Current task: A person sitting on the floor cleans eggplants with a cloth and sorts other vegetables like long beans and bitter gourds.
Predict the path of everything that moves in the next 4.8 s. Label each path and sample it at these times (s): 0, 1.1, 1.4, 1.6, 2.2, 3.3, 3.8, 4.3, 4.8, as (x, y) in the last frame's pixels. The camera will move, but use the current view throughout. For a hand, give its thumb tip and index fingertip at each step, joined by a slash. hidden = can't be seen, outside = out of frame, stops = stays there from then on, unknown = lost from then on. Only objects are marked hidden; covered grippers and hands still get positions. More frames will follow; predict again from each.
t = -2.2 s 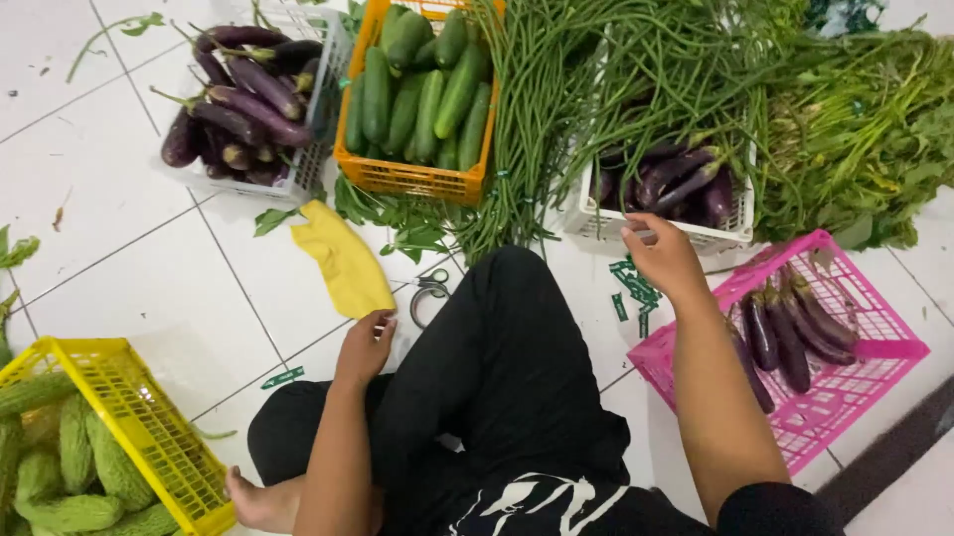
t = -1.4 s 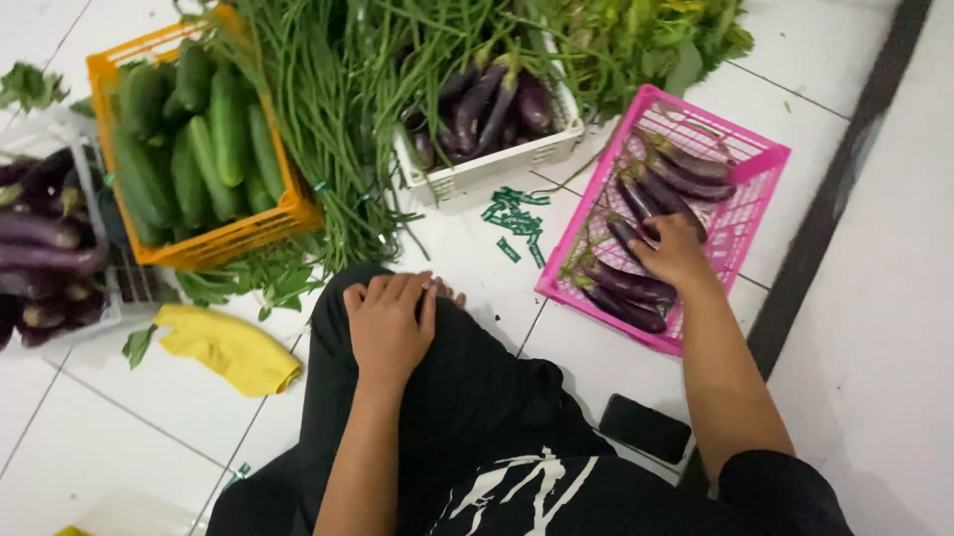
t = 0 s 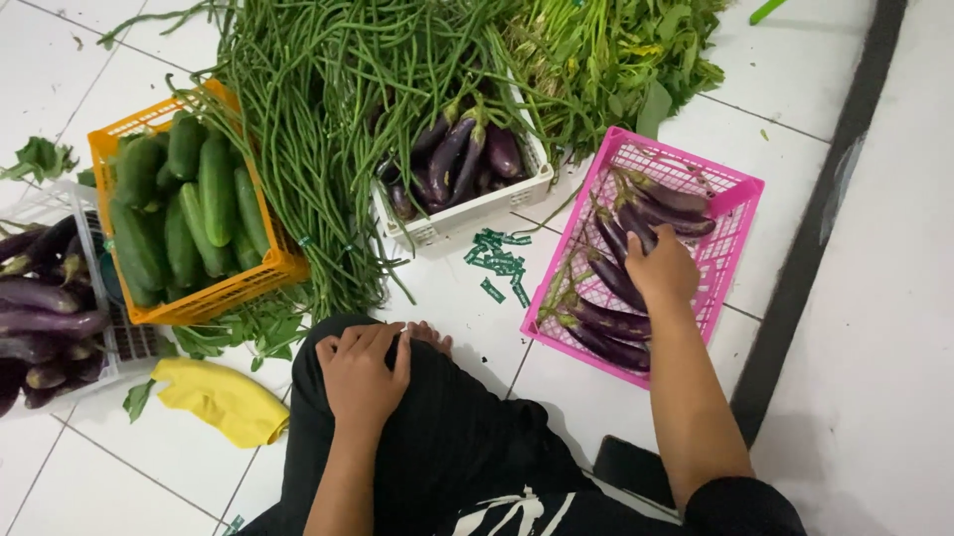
long purple eggplant: (641, 232) (162, 466) (134, 521) (161, 508) (157, 499) (140, 452) (157, 460) (157, 479) (196, 452)
yellow cloth: (224, 399) (224, 399) (224, 399) (224, 399) (204, 405) (181, 392) (231, 448) (234, 432) (174, 418)
left hand: (407, 331)/(405, 325) (184, 448)/(191, 422) (128, 513)/(152, 500) (151, 498)/(176, 489) (139, 511)/(172, 488) (153, 447)/(143, 447) (184, 444)/(178, 441) (125, 481)/(141, 470) (154, 465)/(184, 429)
right hand: (630, 239)/(651, 241) (166, 458)/(158, 428) (194, 436)/(208, 411) (258, 433)/(229, 407) (241, 422)/(242, 416) (142, 384)/(179, 391) (160, 451)/(197, 459) (177, 428)/(207, 429) (198, 460)/(171, 446)

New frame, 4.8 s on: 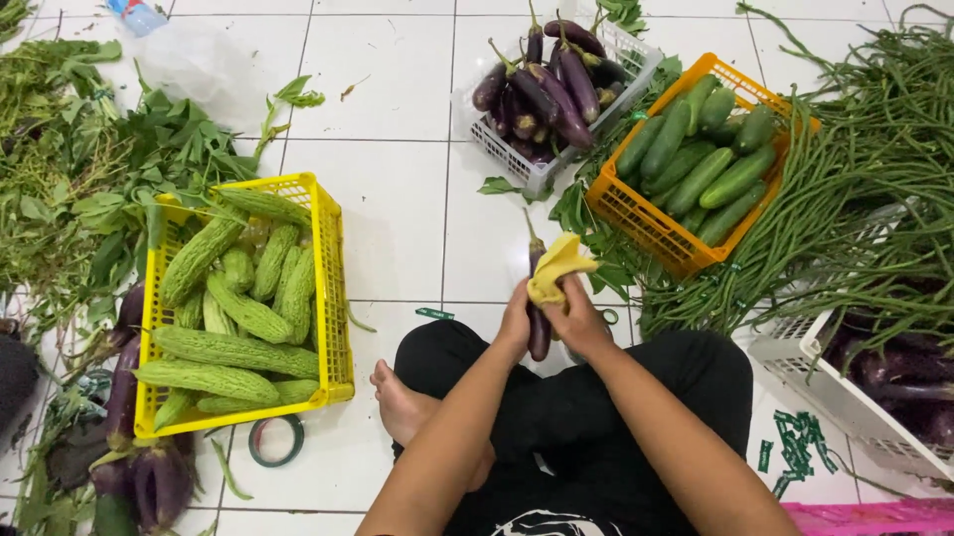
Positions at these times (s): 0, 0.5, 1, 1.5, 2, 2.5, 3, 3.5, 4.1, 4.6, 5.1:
long purple eggplant: (538, 298) (549, 313) (549, 321) (506, 274) (505, 268) (524, 274) (492, 269) (524, 278) (514, 272) (534, 280) (557, 306)
yellow cloth: (558, 268) (581, 267) (577, 278) (531, 313) (544, 292) (563, 329) (560, 294) (545, 290) (531, 304) (551, 290) (585, 278)
left hand: (526, 275)/(539, 274) (549, 288)/(552, 279) (548, 293)/(557, 287) (486, 259)/(501, 255) (490, 259)/(487, 248) (541, 283)/(527, 267) (501, 261)/(487, 256) (517, 284)/(516, 260) (499, 275)/(501, 258) (524, 279)/(525, 261) (548, 289)/(557, 276)
right hand: (546, 308)/(544, 280) (563, 286)/(580, 256) (566, 275)/(577, 261) (522, 328)/(527, 315) (536, 298)/(542, 278) (548, 281)/(535, 291) (576, 271)/(567, 269) (528, 307)/(534, 284) (517, 320)/(523, 314) (534, 311)/(541, 299) (580, 269)/(587, 260)

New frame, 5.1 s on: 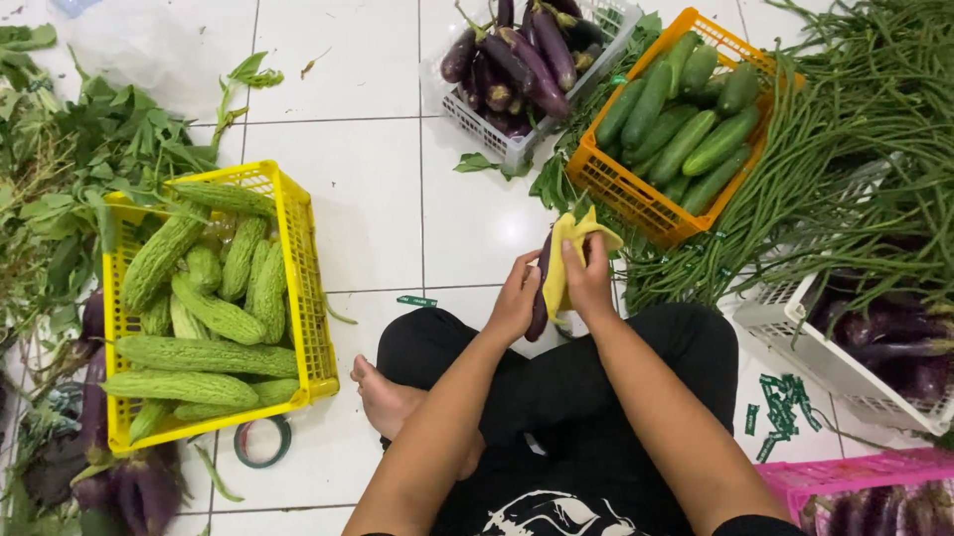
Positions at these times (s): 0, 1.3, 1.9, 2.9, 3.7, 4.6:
long purple eggplant: (544, 283) (491, 265) (525, 272) (540, 289) (523, 261) (542, 301)
yellow cloth: (571, 253) (533, 297) (542, 248) (558, 255) (537, 289) (557, 282)
left hand: (534, 267)/(542, 252) (491, 244)/(499, 252) (506, 255)/(523, 252) (526, 268)/(541, 256) (511, 262)/(523, 258) (539, 296)/(546, 277)
right hand: (566, 244)/(572, 234) (521, 276)/(531, 297) (526, 283)/(529, 261) (561, 235)/(570, 233) (526, 272)/(538, 260) (553, 264)/(563, 256)

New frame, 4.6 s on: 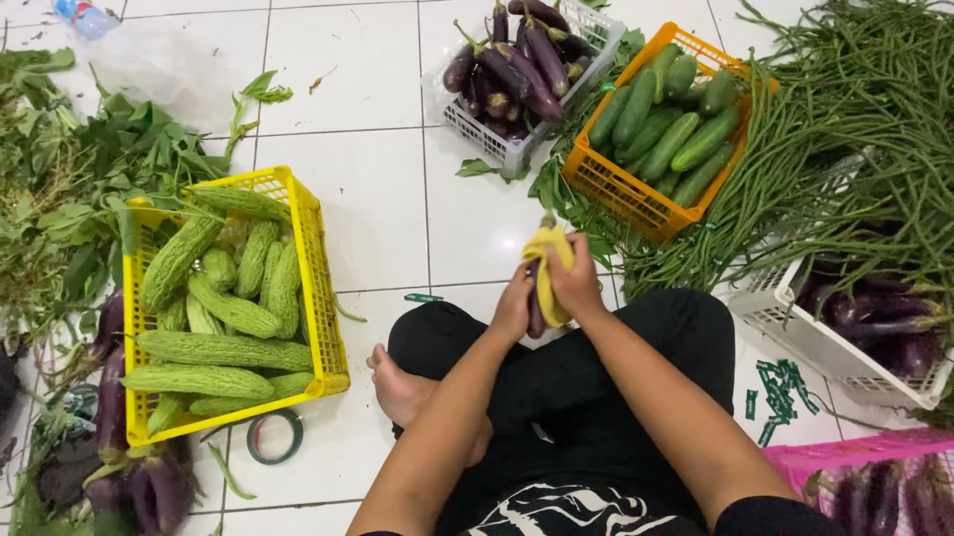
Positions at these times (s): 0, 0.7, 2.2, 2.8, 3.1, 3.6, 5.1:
long purple eggplant: (537, 286) (545, 281) (513, 275) (500, 277) (496, 268) (501, 256) (523, 249)
yellow cloth: (550, 268) (561, 250) (560, 281) (549, 292) (552, 279) (528, 299) (535, 275)
left hand: (533, 280)/(540, 264) (530, 273)/(542, 255) (558, 290)/(536, 268) (549, 292)/(537, 270) (539, 281)/(526, 257) (520, 259)/(513, 251) (502, 261)/(516, 245)
right hand: (546, 251)/(556, 244) (565, 233)/(570, 234) (565, 239)/(563, 259) (548, 249)/(553, 257) (550, 255)/(555, 259) (509, 294)/(523, 288) (535, 254)/(548, 244)

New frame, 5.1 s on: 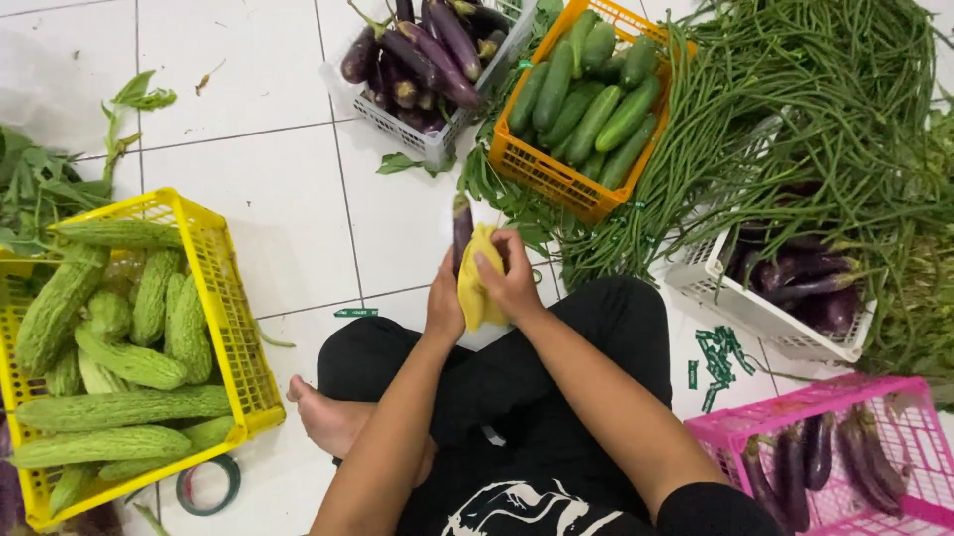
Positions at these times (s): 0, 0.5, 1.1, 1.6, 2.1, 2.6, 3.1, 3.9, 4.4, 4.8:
long purple eggplant: (464, 250) (471, 204) (454, 199) (460, 205) (456, 193) (429, 190) (429, 179) (391, 188) (463, 217) (457, 216)
yellow cloth: (479, 277) (489, 225) (469, 219) (474, 216) (476, 219) (447, 240) (455, 225) (454, 221) (473, 179) (468, 190)
left hand: (441, 268)/(457, 245) (458, 223)/(468, 193) (444, 205)/(453, 185) (449, 206)/(458, 187) (444, 202)/(452, 185) (418, 198)/(423, 178) (419, 187)/(423, 167) (403, 177)/(402, 171) (450, 194)/(462, 185) (447, 202)/(463, 186)
right hand: (476, 255)/(489, 242) (489, 196)/(496, 192) (465, 194)/(479, 190) (475, 178)/(480, 181) (488, 192)/(479, 182) (437, 227)/(446, 217) (450, 203)/(447, 201) (451, 197)/(454, 214) (471, 186)/(479, 167) (461, 175)/(477, 165)

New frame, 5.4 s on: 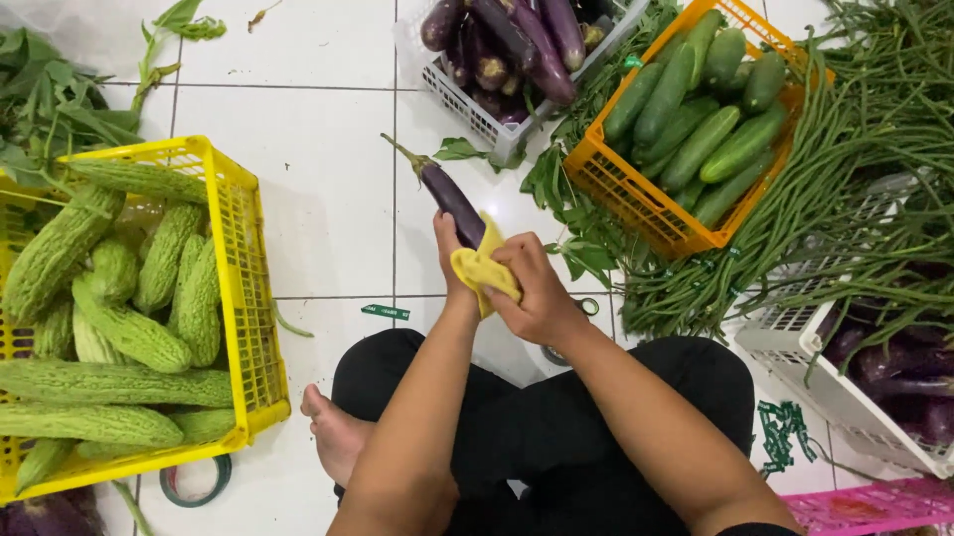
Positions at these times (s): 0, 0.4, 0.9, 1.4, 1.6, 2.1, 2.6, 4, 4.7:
long purple eggplant: (462, 217) (566, 235) (485, 199) (539, 227) (492, 225) (528, 241) (509, 264) (481, 232) (472, 217)
yellow cloth: (486, 268) (585, 235) (491, 247) (561, 246) (504, 257) (543, 255) (531, 262) (511, 294) (564, 235)
left hand: (444, 213)/(446, 202) (570, 243)/(558, 211) (509, 219)/(510, 198) (537, 233)/(548, 214) (493, 231)/(508, 212) (548, 243)/(525, 204) (485, 217)/(510, 218) (489, 221)/(484, 218) (497, 216)/(487, 216)
right hand: (487, 292)/(490, 266) (586, 207)/(605, 195) (498, 260)/(504, 205) (558, 229)/(559, 205) (513, 256)/(517, 217) (551, 234)/(532, 235) (524, 240)/(524, 224) (521, 247)/(509, 267) (595, 215)/(580, 223)

